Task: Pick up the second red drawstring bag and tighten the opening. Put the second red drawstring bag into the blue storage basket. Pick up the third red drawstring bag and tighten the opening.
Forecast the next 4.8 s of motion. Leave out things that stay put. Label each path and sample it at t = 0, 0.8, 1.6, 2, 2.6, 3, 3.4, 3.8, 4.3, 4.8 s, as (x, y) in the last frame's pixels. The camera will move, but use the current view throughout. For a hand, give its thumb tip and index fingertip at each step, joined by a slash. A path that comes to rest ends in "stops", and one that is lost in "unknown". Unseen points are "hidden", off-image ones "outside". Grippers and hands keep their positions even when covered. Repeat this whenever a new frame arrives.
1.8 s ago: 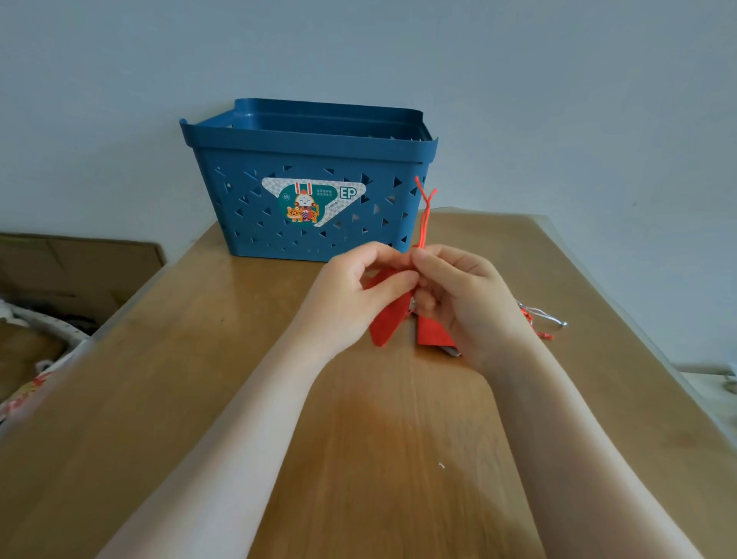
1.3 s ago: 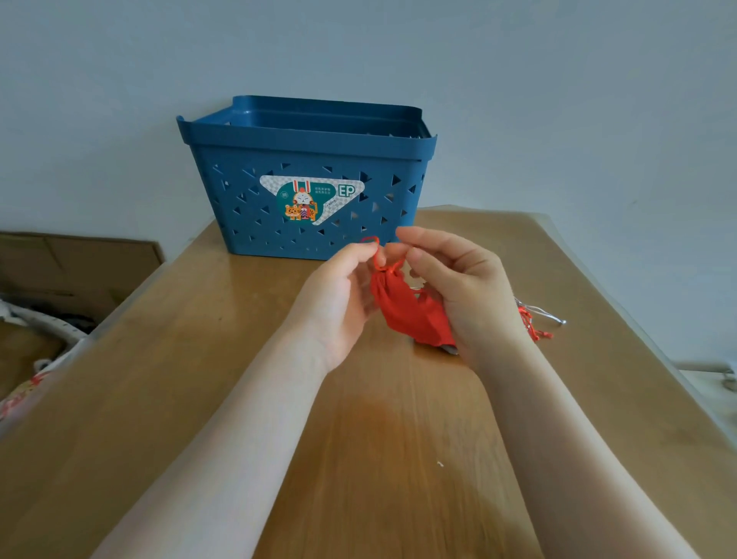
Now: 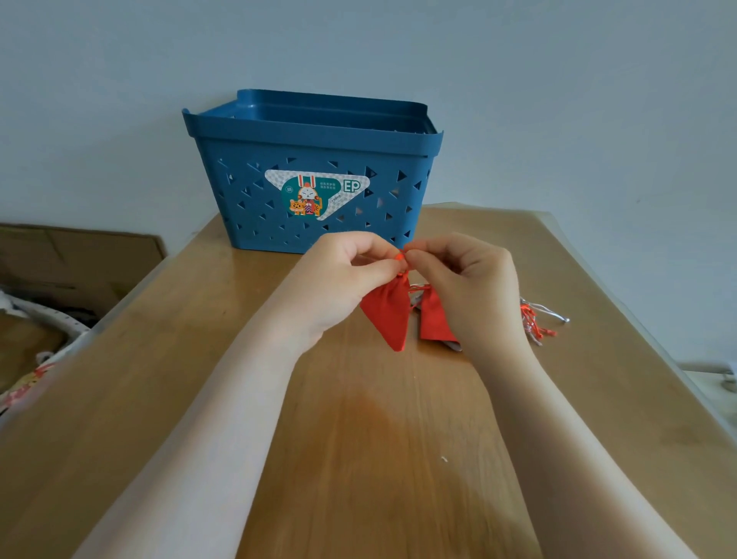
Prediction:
red drawstring bag: (388, 309) (407, 303) (424, 291) (428, 298) (398, 304) (410, 296) (432, 255) (402, 85) hidden hidden
left hand: (403, 262)/(411, 269) (398, 242)/(405, 235) (390, 256)/(401, 259) (395, 264)/(394, 262) (382, 249)/(388, 256) (403, 244)/(401, 239) (421, 260)/(444, 231) (390, 96)/(400, 75) (374, 119)/(387, 100) (378, 224)/(400, 218)
right hand: (406, 252)/(402, 248) (412, 254)/(405, 270) (430, 255)/(456, 245) (434, 262)/(457, 250) (411, 277)/(392, 267) (420, 252)/(428, 272) (448, 209)/(436, 241) (432, 178)/(428, 183) (439, 240)/(435, 245) (464, 281)/(456, 272)

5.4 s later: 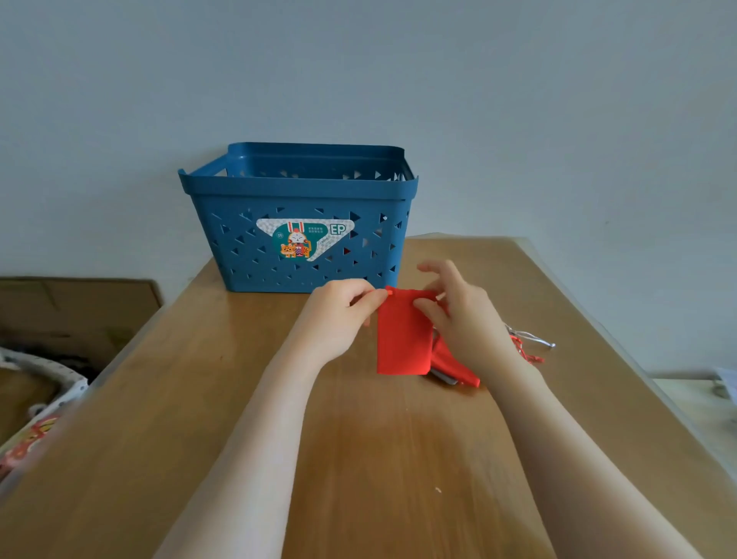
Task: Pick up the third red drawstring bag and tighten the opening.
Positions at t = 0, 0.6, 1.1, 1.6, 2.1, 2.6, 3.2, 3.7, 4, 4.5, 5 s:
red drawstring bag: (404, 332) (392, 326) (405, 326) (390, 328) (403, 333) (402, 352) (410, 365) (406, 338) (405, 322) (408, 341) (402, 361)
left hand: (385, 284)/(373, 315) (344, 287)/(339, 310) (343, 291)/(346, 302) (345, 282)/(349, 298) (406, 291)/(413, 305) (379, 297)/(375, 313) (417, 297)/(405, 344) (390, 290)/(397, 324) (391, 291)/(404, 306) (397, 297)/(405, 304) (384, 305)/(389, 301)
right hand: (417, 298)/(416, 272) (437, 286)/(436, 320) (464, 269)/(457, 286) (390, 287)/(381, 308) (405, 281)/(393, 297) (425, 276)/(414, 295) (403, 281)/(392, 308) (409, 300)/(408, 313) (402, 295)/(411, 328) (393, 305)/(389, 307) (395, 318)/(397, 323)

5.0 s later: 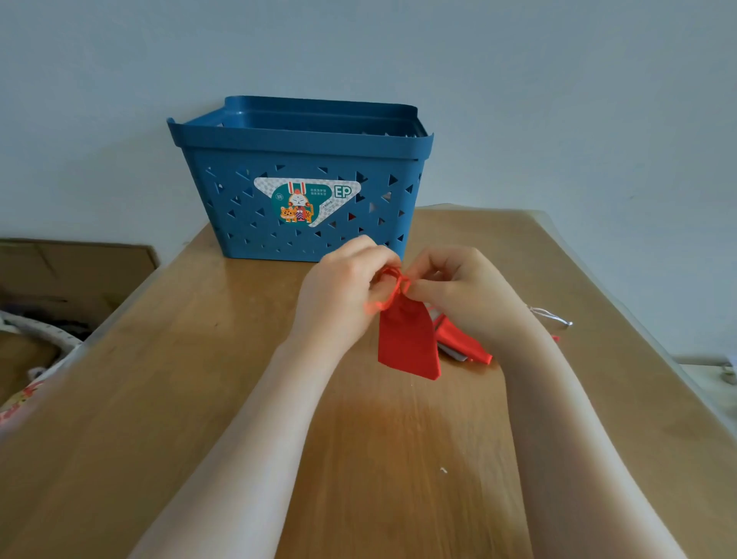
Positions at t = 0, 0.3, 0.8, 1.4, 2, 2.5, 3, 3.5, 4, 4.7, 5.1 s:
red drawstring bag: (408, 334) (408, 309) (404, 323) (403, 309) (400, 314) (416, 356) (425, 324) (423, 319) (404, 302) (385, 313) (386, 320)
left hand: (392, 272)/(398, 268) (392, 250)/(402, 231) (416, 258)/(419, 226) (377, 242)/(393, 258) (381, 233)/(400, 282) (417, 278)/(407, 308) (401, 255)/(397, 290) (392, 250)/(407, 270) (395, 247)/(403, 272) (397, 252)/(385, 282) (398, 252)/(406, 272)
right hand: (403, 286)/(405, 291) (406, 260)/(392, 264) (428, 256)/(420, 272) (450, 255)/(446, 275) (420, 251)/(419, 264) (405, 253)/(404, 271) (412, 253)/(401, 224) (401, 252)/(402, 262) (401, 254)/(401, 254) (410, 261)/(411, 269) (400, 259)/(379, 242)

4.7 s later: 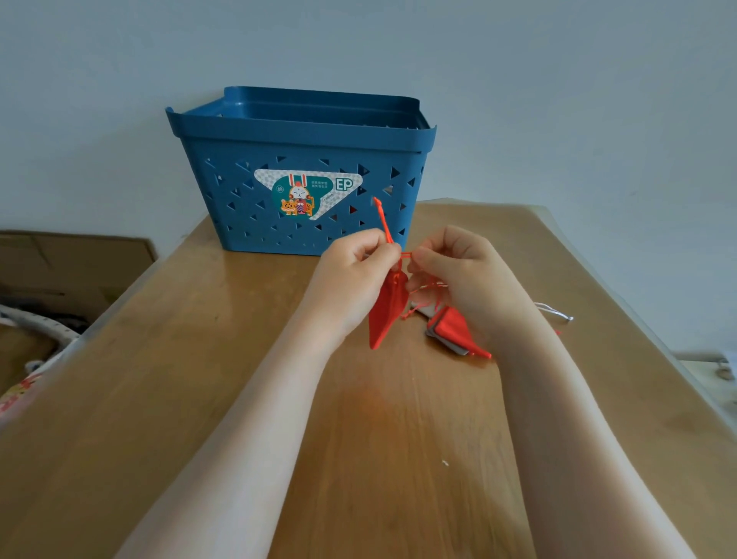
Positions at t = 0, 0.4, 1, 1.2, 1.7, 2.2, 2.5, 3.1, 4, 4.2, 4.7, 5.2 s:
red drawstring bag: (388, 307) (389, 313) (396, 312) (410, 308) (381, 297) (393, 282) (401, 277) (415, 278) (392, 272) (395, 283) (434, 263) (374, 123)
left hand: (401, 245)/(388, 275) (402, 245)/(409, 266) (398, 247)/(411, 263) (406, 259)/(409, 265) (381, 236)/(387, 245) (393, 233)/(401, 237) (413, 232)/(404, 236) (394, 238)/(407, 245) (382, 212)/(388, 224) (382, 213)/(389, 222) (418, 248)/(418, 237) (354, 143)/(354, 104)
right hand: (413, 254)/(415, 262) (403, 252)/(382, 235) (406, 246)/(401, 253) (411, 247)/(410, 241) (396, 243)/(396, 258) (409, 245)/(410, 259) (412, 245)/(406, 251) (440, 237)/(470, 239) (392, 238)/(390, 265) (388, 256)/(391, 267) (436, 227)/(430, 226) (441, 179)/(438, 170)

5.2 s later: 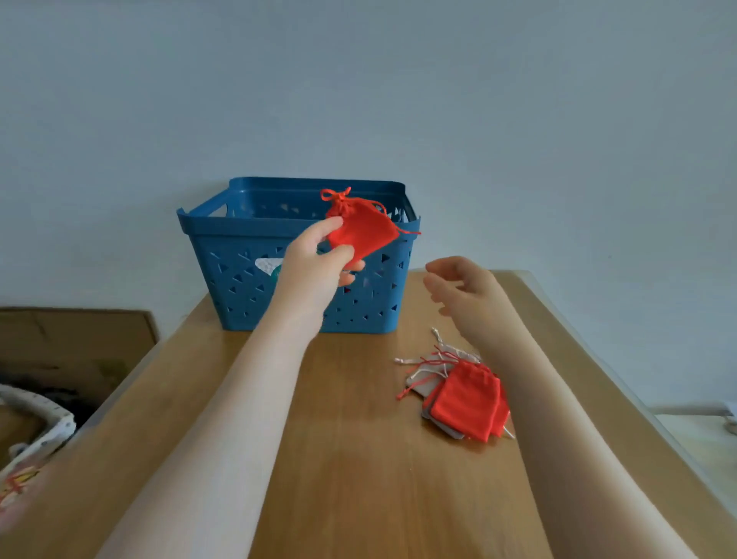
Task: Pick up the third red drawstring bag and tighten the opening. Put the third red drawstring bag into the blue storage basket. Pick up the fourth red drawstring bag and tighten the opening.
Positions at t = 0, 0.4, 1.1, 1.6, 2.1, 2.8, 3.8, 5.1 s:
red drawstring bag: (466, 400) (466, 400) (466, 400) (462, 398) (402, 399) (399, 392) (410, 455) (411, 396)
left hand: (345, 246)/(345, 213) (340, 210)/(338, 197) (382, 340)/(404, 341) (396, 374)/(417, 372) (393, 330)/(411, 332) (358, 334)/(372, 344) (379, 375)/(369, 395) (392, 353)/(399, 390)
right hand: (425, 275)/(422, 266) (410, 274)/(403, 272) (482, 373)/(469, 362) (481, 364)/(476, 359) (417, 357)/(411, 346) (439, 347)/(448, 385) (410, 346)/(437, 383) (408, 366)/(408, 376)

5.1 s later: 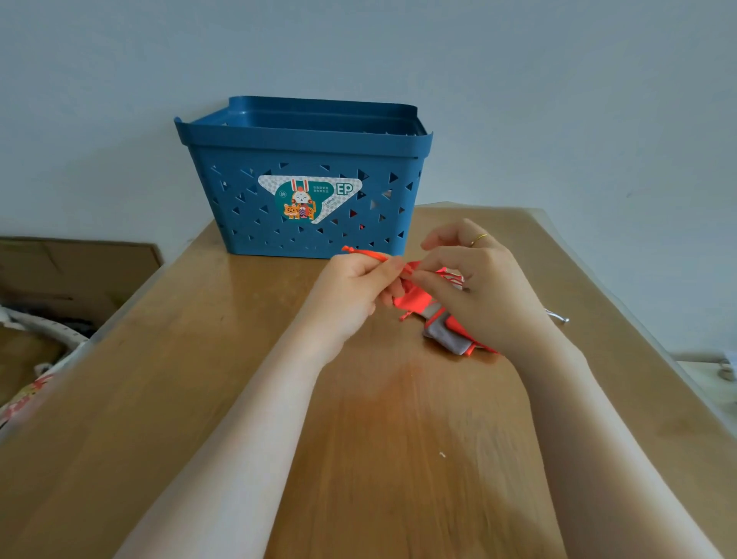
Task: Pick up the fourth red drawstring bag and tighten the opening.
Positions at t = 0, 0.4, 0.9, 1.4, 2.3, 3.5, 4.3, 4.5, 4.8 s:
red drawstring bag: (416, 295) (423, 305) (427, 309) (424, 317) (398, 294) (425, 308) (432, 312) (419, 290) (401, 284)
left hand: (398, 258)/(404, 293) (410, 272)/(419, 274) (405, 274)/(412, 269) (407, 251)/(425, 236) (364, 221)/(373, 272) (409, 253)/(401, 291) (406, 259)/(411, 289) (406, 258)/(411, 286) (395, 242)/(408, 276)
right hand: (414, 271)/(414, 282) (420, 278)/(425, 310) (434, 267)/(416, 272) (419, 259)/(407, 271) (444, 260)/(448, 287) (434, 263)/(429, 269) (420, 261)/(401, 271) (430, 286)/(415, 293) (407, 266)/(390, 264)

